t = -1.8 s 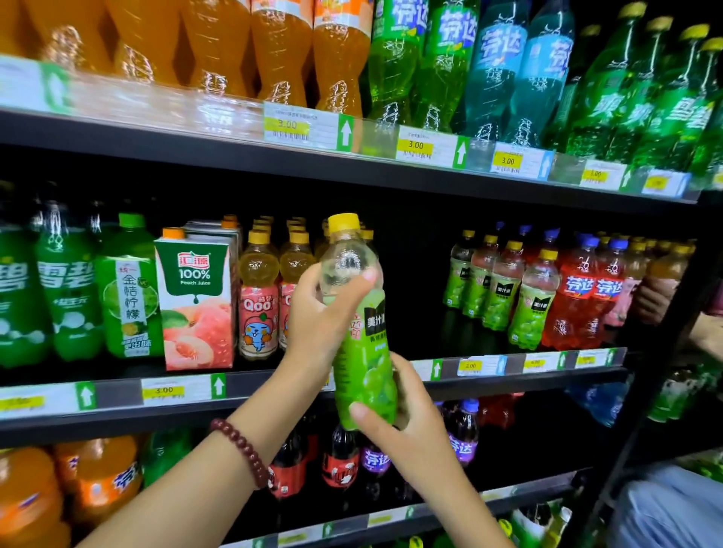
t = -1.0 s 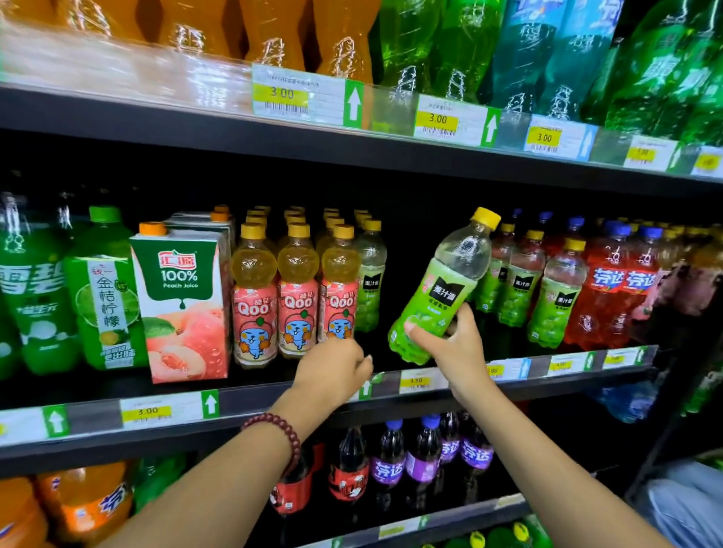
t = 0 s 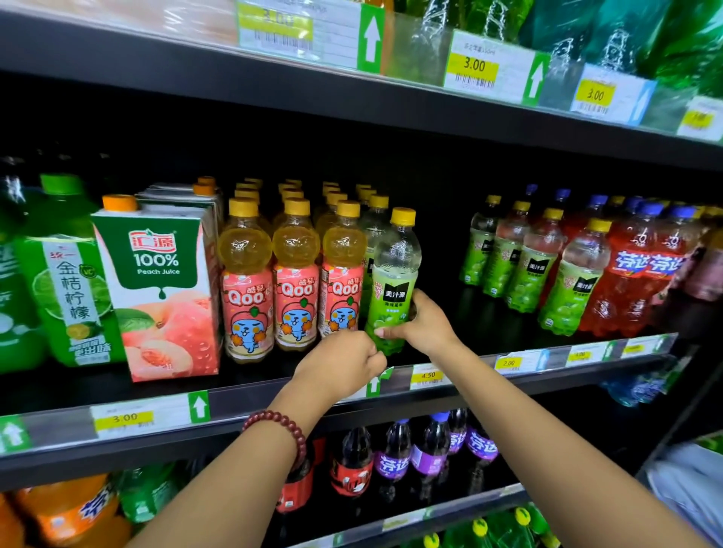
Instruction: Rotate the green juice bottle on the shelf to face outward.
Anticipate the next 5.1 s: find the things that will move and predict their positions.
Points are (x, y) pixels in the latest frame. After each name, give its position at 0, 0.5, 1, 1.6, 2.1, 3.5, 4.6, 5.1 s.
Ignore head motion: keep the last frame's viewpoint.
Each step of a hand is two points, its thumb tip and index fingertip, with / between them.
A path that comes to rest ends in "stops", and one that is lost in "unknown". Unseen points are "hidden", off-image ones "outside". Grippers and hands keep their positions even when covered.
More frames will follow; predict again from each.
green juice bottle with yellow cap: (577, 278) (577, 278) (577, 278) (577, 278) (575, 278) (471, 325) (464, 326) (477, 350)
left hand: (375, 356)/(353, 370) (375, 352)/(351, 368) (415, 343)/(388, 368) (516, 354)/(483, 357) (512, 352)/(483, 358) (505, 249)/(453, 239) (511, 253)/(448, 236) (522, 278)/(460, 253)
right hand: (374, 334)/(394, 301) (366, 323)/(381, 298) (419, 312)/(437, 294) (550, 313)/(577, 304) (547, 299)/(576, 306) (458, 412)/(433, 356) (435, 396)/(448, 329) (443, 418)/(450, 337)

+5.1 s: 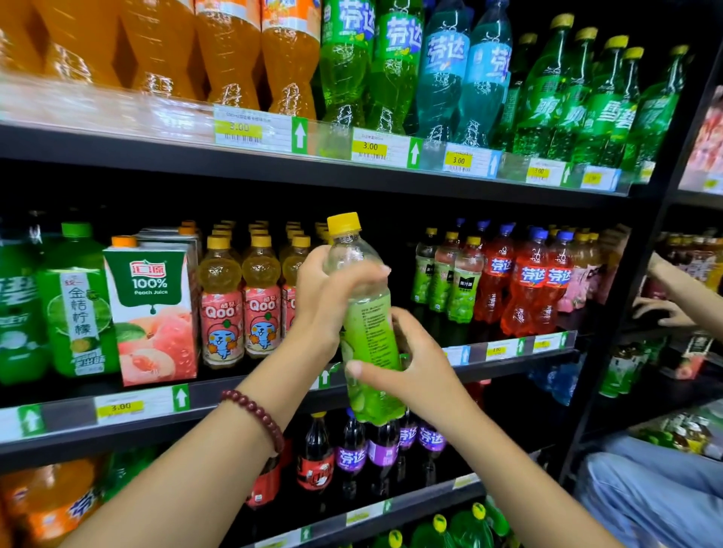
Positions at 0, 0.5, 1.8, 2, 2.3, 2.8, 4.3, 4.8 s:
green juice bottle with yellow cap: (364, 319) (367, 312) (389, 290) (384, 288) (374, 283) (362, 272) (365, 263) (365, 263)
left hand: (386, 273)/(364, 264) (392, 262)/(371, 262) (382, 353)/(359, 362) (382, 354)/(355, 362) (382, 356)/(353, 363) (382, 356)/(352, 363) (443, 349)/(422, 351) (442, 349)/(424, 355)
right hand: (349, 367)/(359, 319) (347, 363)/(372, 316) (375, 327)/(399, 311) (372, 328)/(391, 311) (363, 323)/(378, 305) (351, 310)/(360, 297) (451, 291)/(472, 290) (442, 313)/(454, 301)

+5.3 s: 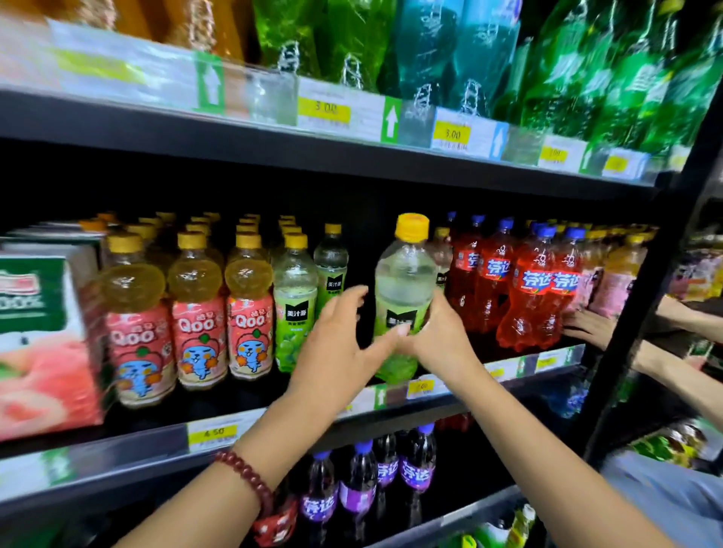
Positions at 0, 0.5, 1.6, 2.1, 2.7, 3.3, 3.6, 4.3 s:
green juice bottle with yellow cap: (403, 297) (356, 411) (256, 483) (370, 372) (406, 294) (366, 310) (354, 306) (335, 284)
left hand: (407, 326)/(375, 283) (407, 327)/(375, 310) (344, 336)/(329, 324) (404, 302)/(383, 283) (352, 362)/(324, 383) (348, 381)/(321, 391) stops
right hand: (375, 339)/(400, 291) (359, 449)/(351, 385) (268, 534)/(307, 421) (348, 434)/(370, 378) (370, 328)/(406, 322) (343, 352)/(379, 329) (341, 357)/(362, 329) (323, 326)/(343, 305)

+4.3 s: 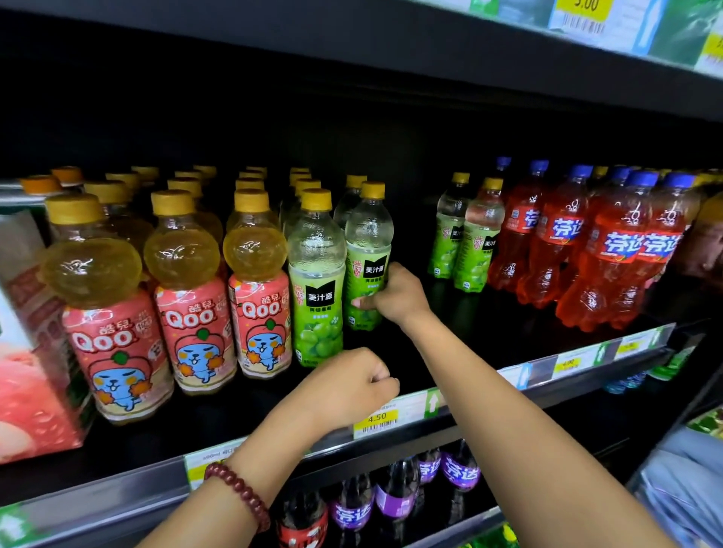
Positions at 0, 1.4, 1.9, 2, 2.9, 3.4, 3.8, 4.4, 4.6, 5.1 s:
green juice bottle with yellow cap: (367, 256) (345, 197) stops
green juice bottle with yellow cap: (480, 236) (480, 234) (481, 268) (483, 275) (430, 396) (493, 479) (452, 464) (441, 415) (451, 374) (456, 282)
left hand: (396, 379)/(358, 391) (488, 375)/(458, 374) (495, 376)/(454, 377) (483, 357)/(443, 368) (489, 270)/(429, 236) (540, 293)/(453, 241) (516, 318)/(433, 256) (479, 289)/(435, 256) (484, 270)/(451, 229) (395, 395)/(346, 419)
right hand: (351, 305)/(373, 279) (456, 257)/(483, 251) (448, 300)/(476, 278) (452, 309)/(482, 280) outside/(394, 407) outside/(428, 467) outside/(413, 452) (429, 517)/(415, 421) (428, 465)/(437, 376) (420, 342)/(453, 300)

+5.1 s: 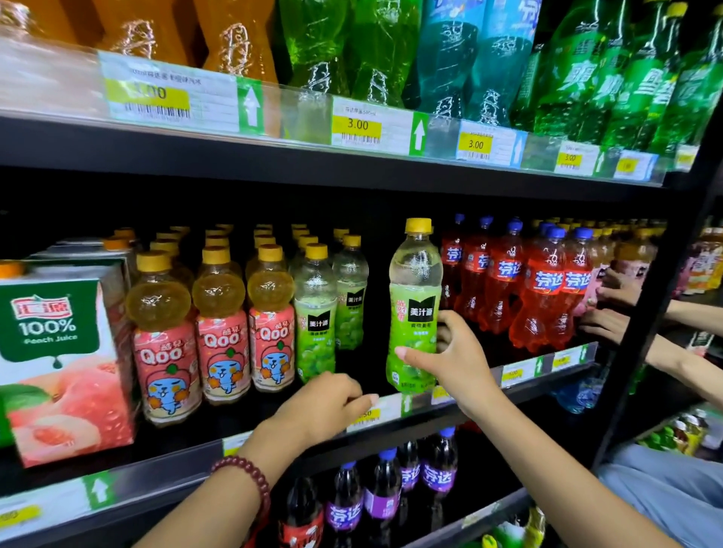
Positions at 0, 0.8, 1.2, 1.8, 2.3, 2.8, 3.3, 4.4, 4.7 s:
green juice bottle with yellow cap: (415, 306) (361, 311) (354, 303) (346, 290) (345, 289) (355, 280) stops
green juice bottle with yellow cap: (421, 269) (421, 269) (421, 269) (421, 269) (421, 269) (421, 269) (422, 266) (446, 301) (425, 326)
left hand: (376, 395)/(340, 412) (376, 395)/(339, 410) (376, 395)/(340, 412) (378, 393)/(338, 408) (378, 393)/(341, 409) (443, 380)/(430, 389) (459, 373)/(430, 372) (429, 317)/(406, 325) (467, 305)/(421, 298)
right hand: (393, 351)/(416, 321) (352, 355)/(375, 329) (345, 348)/(363, 324) (337, 334)/(353, 315) (336, 336)/(345, 324) (434, 321)/(442, 315) (414, 277)/(428, 269) (419, 324)/(444, 289) (399, 355)/(427, 314)

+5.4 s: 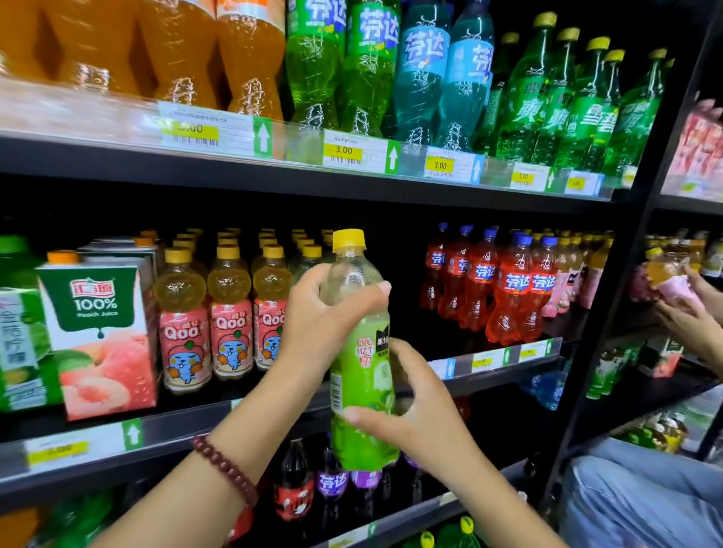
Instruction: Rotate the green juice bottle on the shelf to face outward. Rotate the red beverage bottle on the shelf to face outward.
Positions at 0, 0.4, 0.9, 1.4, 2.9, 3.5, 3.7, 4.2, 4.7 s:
green juice bottle with yellow cap: (358, 349) (362, 349) (362, 355) (363, 365) (352, 306) (347, 302) stops
left hand: (390, 290)/(366, 279) (391, 294)/(370, 296) (382, 294)/(360, 289) (393, 306)/(367, 293) (359, 388)/(331, 388) (359, 386)/(330, 385) (358, 386)/(332, 384) (428, 366)/(416, 372) (448, 356)/(436, 366)
right hand: (336, 416)/(355, 348) (334, 427)/(364, 335) (351, 430)/(367, 363) (351, 435)/(364, 353) (348, 344)/(349, 323) (347, 337)/(347, 326) (347, 331)/(354, 326) (450, 317)/(458, 308) (489, 308)/(515, 311)

